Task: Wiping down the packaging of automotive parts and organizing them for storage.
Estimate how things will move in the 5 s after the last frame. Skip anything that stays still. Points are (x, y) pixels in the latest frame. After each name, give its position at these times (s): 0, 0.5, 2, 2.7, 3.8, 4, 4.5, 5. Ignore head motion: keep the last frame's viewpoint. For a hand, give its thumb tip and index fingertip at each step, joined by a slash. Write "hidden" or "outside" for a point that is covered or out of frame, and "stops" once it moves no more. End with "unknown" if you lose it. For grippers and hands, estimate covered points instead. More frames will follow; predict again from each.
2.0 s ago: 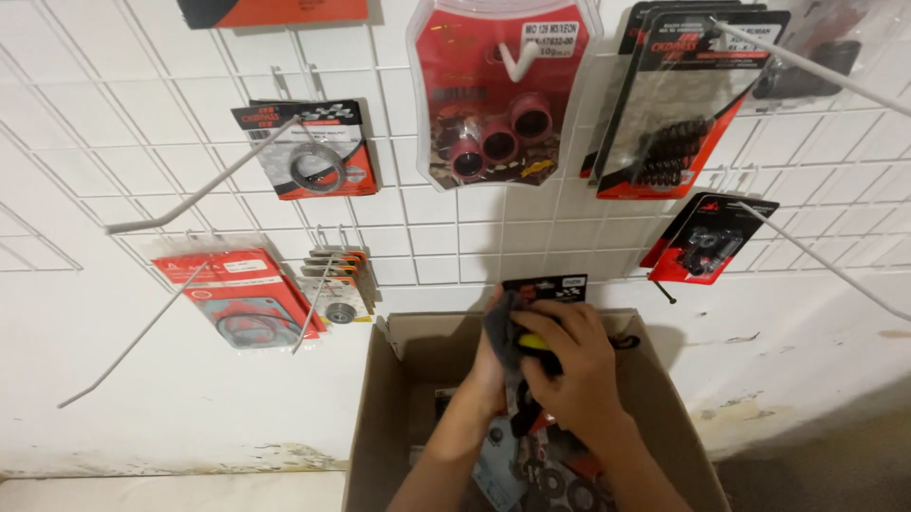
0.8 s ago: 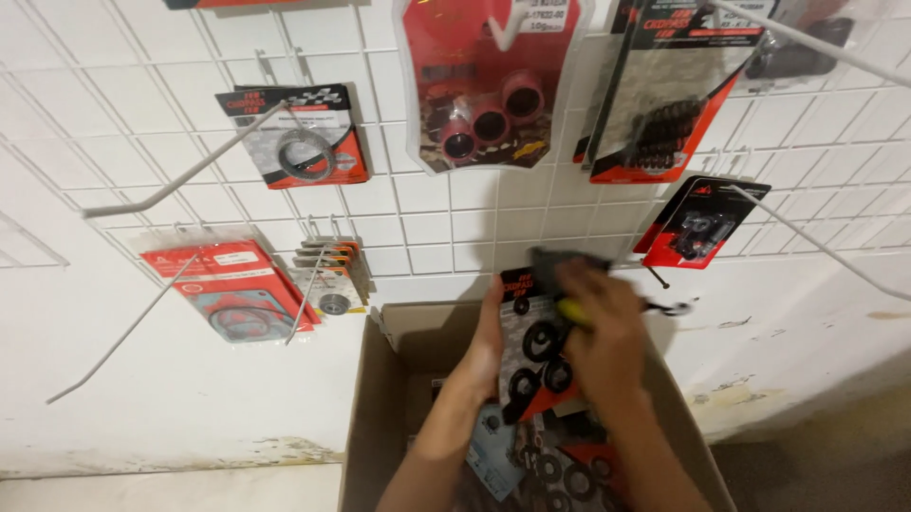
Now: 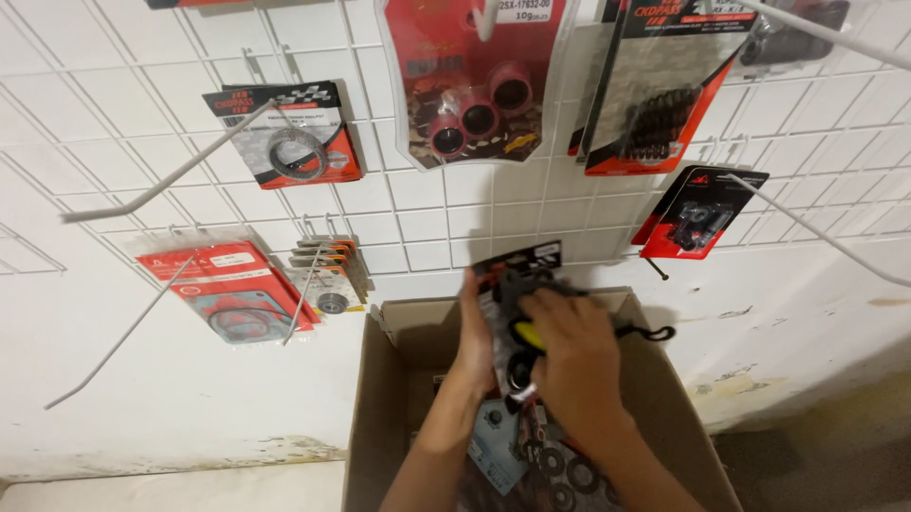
blister pack of black oil seals: (512, 324) (502, 308) (457, 294) (456, 297) (496, 311) (506, 315) (515, 320) (521, 345)
grey cloth with yellow pouch and black clip: (530, 302) (517, 333) (526, 339) (551, 324) (521, 303) (538, 297) (567, 276) (521, 304)
left hand: (465, 269)/(510, 265) (451, 272)/(520, 261) (376, 276)/(435, 244) (372, 261)/(467, 234) (420, 277)/(482, 288) (423, 265)/(505, 251) (448, 255)/(469, 265) (468, 267)/(503, 273)
right hand: (549, 347)/(526, 304) (528, 361)/(500, 328) (539, 372)/(509, 349) (564, 348)/(539, 326) (556, 332)/(513, 282) (572, 325)/(527, 287) (584, 311)/(553, 263) (553, 338)/(514, 297)

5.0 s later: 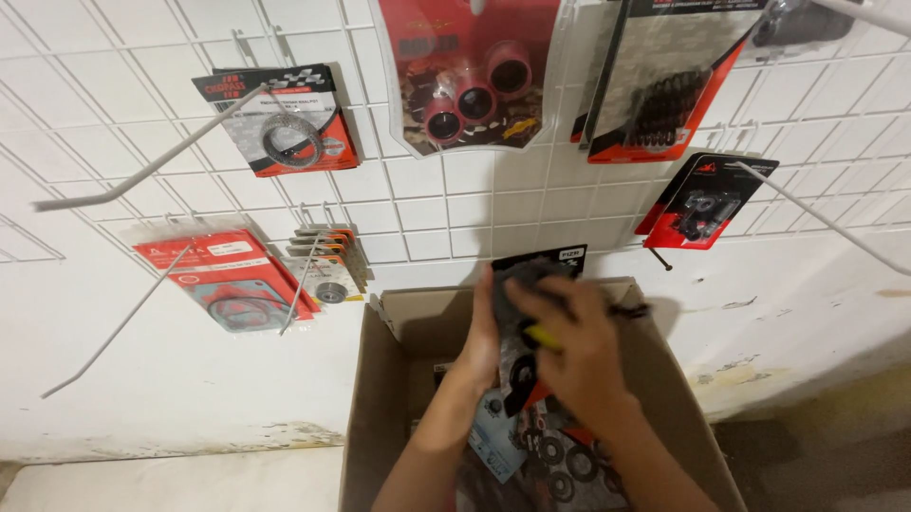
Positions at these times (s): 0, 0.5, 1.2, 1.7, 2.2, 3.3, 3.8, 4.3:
blister pack of black oil seals: (524, 334) (521, 326) (530, 350) (514, 314) (516, 320) (503, 300) (523, 317) (497, 294)
grey cloth with yellow pouch and black clip: (524, 293) (529, 277) (529, 291) (548, 280) (534, 292) (532, 291) (544, 304) (498, 333)
left hand: (469, 255)/(506, 262) (470, 256)/(477, 260) (485, 262)/(507, 265) (453, 251)/(461, 278) (455, 253)/(468, 270) (427, 265)/(496, 257) (470, 253)/(487, 262) (438, 248)/(501, 254)
right hand: (557, 327)/(516, 287) (565, 314)/(525, 270) (561, 316)/(523, 275) (586, 305)/(530, 279) (564, 311)/(527, 304) (553, 316)/(528, 276) (564, 323)/(531, 302) (538, 349)/(493, 329)

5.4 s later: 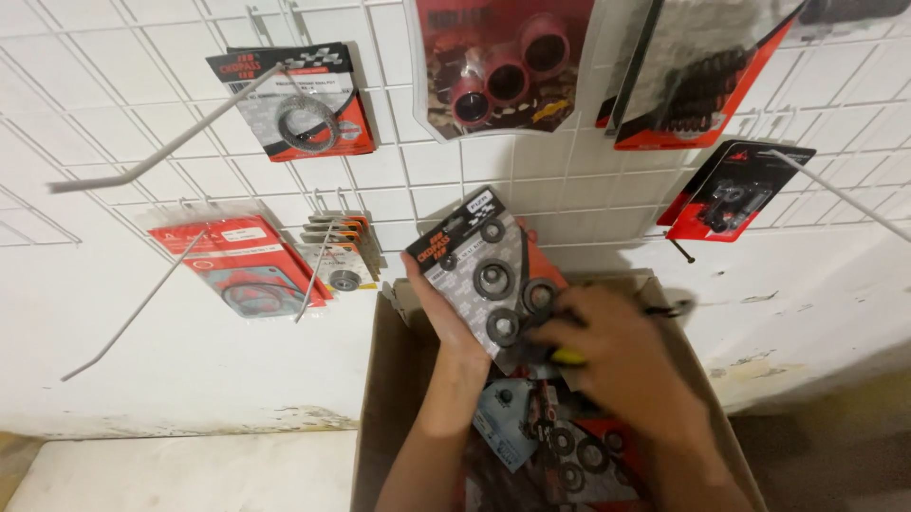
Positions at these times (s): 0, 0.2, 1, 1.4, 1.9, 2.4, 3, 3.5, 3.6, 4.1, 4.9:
blister pack of black oil seals: (487, 279) (480, 275) (521, 273) (531, 306) (544, 327) (552, 320) (550, 333) (552, 331) (549, 320) (538, 318) (538, 316)
grey cloth with yellow pouch and black clip: (544, 338) (557, 323) (519, 300) (533, 291) (555, 282) (592, 255) (568, 280) (567, 271) (583, 263) (565, 273) (562, 276)
left hand: (403, 254)/(472, 222) (401, 245)/(478, 207) (457, 219)/(514, 230) (477, 227)/(523, 259) (522, 244)/(528, 264) (517, 244)/(513, 254) (515, 247)/(532, 267) (526, 231)/(532, 261) (516, 231)/(520, 256) (496, 249)/(518, 252) (504, 243)/(509, 257)
right hand: (580, 353)/(541, 333) (600, 344)/(554, 304) (525, 322)/(501, 286) (552, 308)/(535, 275) (583, 300)/(552, 270) (606, 284)/(582, 258) (583, 301)/(553, 273) (587, 293)/(559, 270) (597, 288)/(570, 266) (575, 295)/(542, 281) (576, 297)/(558, 269)

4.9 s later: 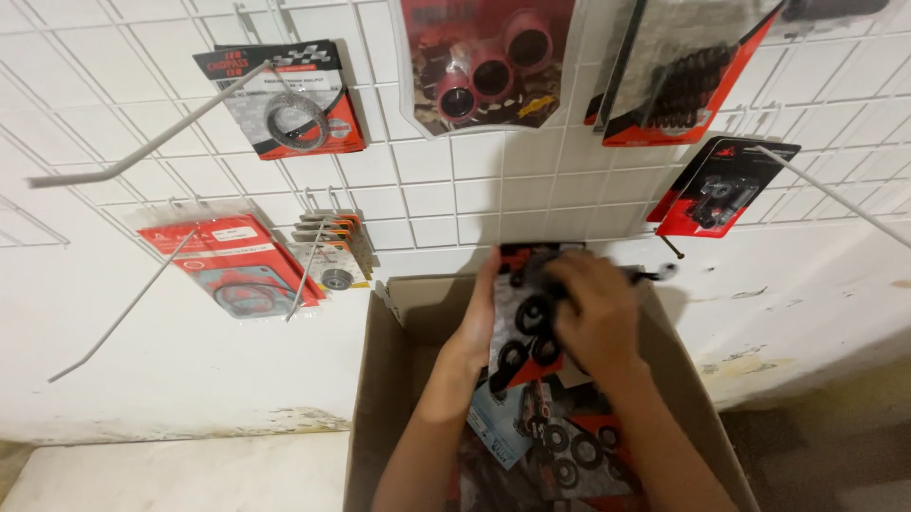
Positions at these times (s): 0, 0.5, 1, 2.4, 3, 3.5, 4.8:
blister pack of black oil seals: (530, 316) (532, 330) (527, 321) (459, 268) (483, 278) (472, 275) (508, 294)
grey cloth with yellow pouch and black clip: (552, 274) (552, 277) (542, 282) (476, 354) (509, 337) (495, 337) (559, 323)
left hand: (494, 242)/(501, 257) (502, 260)/(544, 275) (485, 251)/(528, 254) (370, 254)/(437, 210) (408, 257)/(492, 221) (389, 260)/(451, 214) (438, 255)/(508, 241)
right hand: (567, 296)/(548, 268) (561, 305)/(532, 281) (560, 295)/(532, 276) (506, 369)/(480, 357) (529, 341)/(502, 313) (525, 356)/(497, 324) (553, 293)/(547, 277)

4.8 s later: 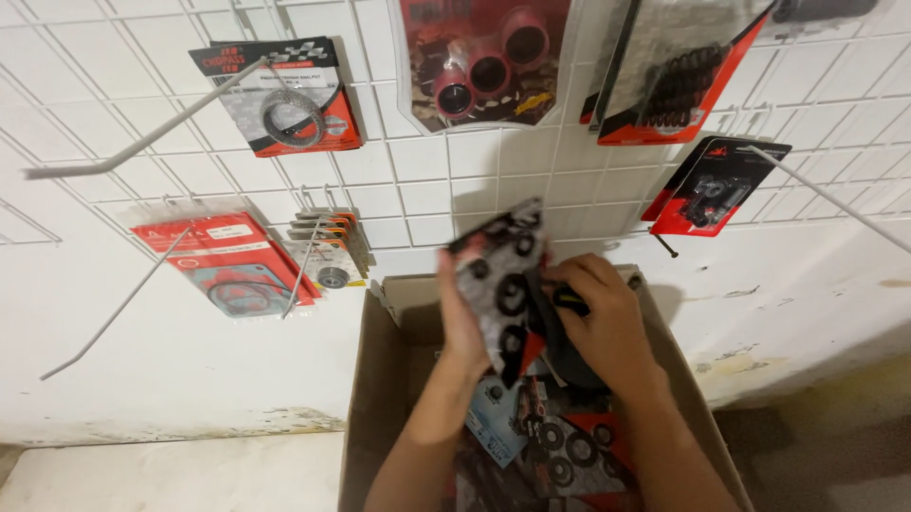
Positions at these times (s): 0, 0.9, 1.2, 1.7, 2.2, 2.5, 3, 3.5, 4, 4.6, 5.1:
blister pack of black oil seals: (507, 292) (488, 292) (492, 273) (515, 309) (532, 305) (531, 319) (534, 333) (507, 279) (501, 283) (465, 277) (473, 278)
grey cloth with yellow pouch and black clip: (558, 320) (540, 282) (487, 331) (560, 269) (535, 290) (588, 258) (542, 282) (497, 317) (488, 328) (509, 310) (518, 309)
left hand: (437, 254)/(506, 239) (416, 234)/(485, 225) (413, 244)/(516, 224) (460, 232)/(518, 234) (478, 245)/(533, 253) (495, 230)/(513, 253) (493, 248)/(517, 263) (442, 234)/(514, 241) (450, 234)/(491, 246) (383, 234)/(465, 215) (389, 256)/(446, 222)
right hand: (551, 291)/(546, 275) (514, 302)/(512, 260) (471, 358)/(466, 320) (533, 301)/(524, 258) (551, 317)/(514, 288) (591, 293)/(593, 246) (552, 319)/(533, 275) (514, 329)/(485, 312) (509, 355)/(483, 328) (532, 331)/(499, 312) (541, 342)/(506, 326)

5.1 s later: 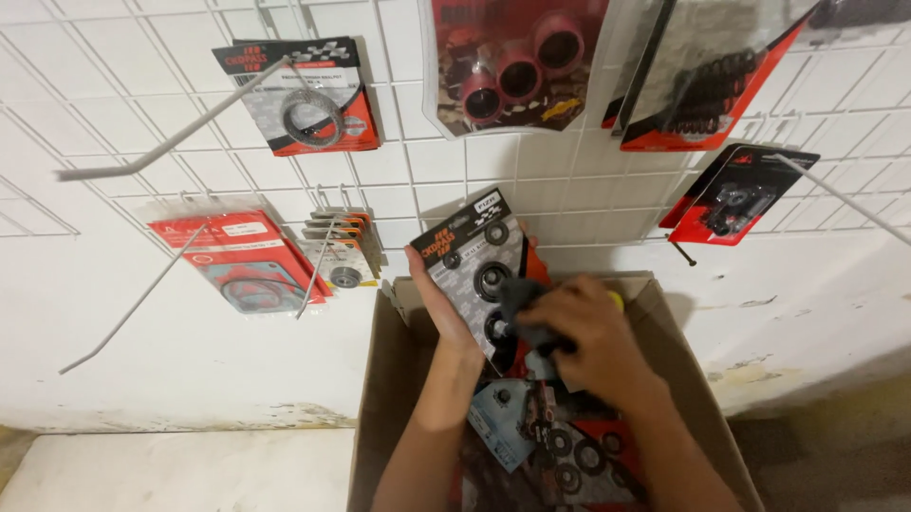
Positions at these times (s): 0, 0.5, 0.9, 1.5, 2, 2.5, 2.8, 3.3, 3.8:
blister pack of black oil seals: (484, 277) (490, 279) (520, 295) (516, 293) (537, 301) (531, 306) (509, 296) (551, 306) (550, 330)
grey cloth with yellow pouch and black clip: (530, 310) (509, 352) (576, 280) (567, 302) (574, 277) (551, 283) (538, 295) (546, 294) (563, 284)
left hand: (400, 254)/(457, 221) (403, 258)/(448, 235) (449, 242)/(496, 265) (437, 243)/(496, 236) (469, 233)/(503, 240) (467, 221)/(520, 231) (437, 226)/(481, 232) (504, 258)/(545, 261) (508, 260)/(544, 267)
right hand: (552, 344)/(517, 327) (541, 389)/(505, 378) (596, 320)/(561, 289) (595, 326)/(562, 299) (597, 309)/(561, 276) (573, 326)/(540, 290) (561, 335)/(527, 299) (563, 317)/(533, 288) (569, 312)/(555, 276)

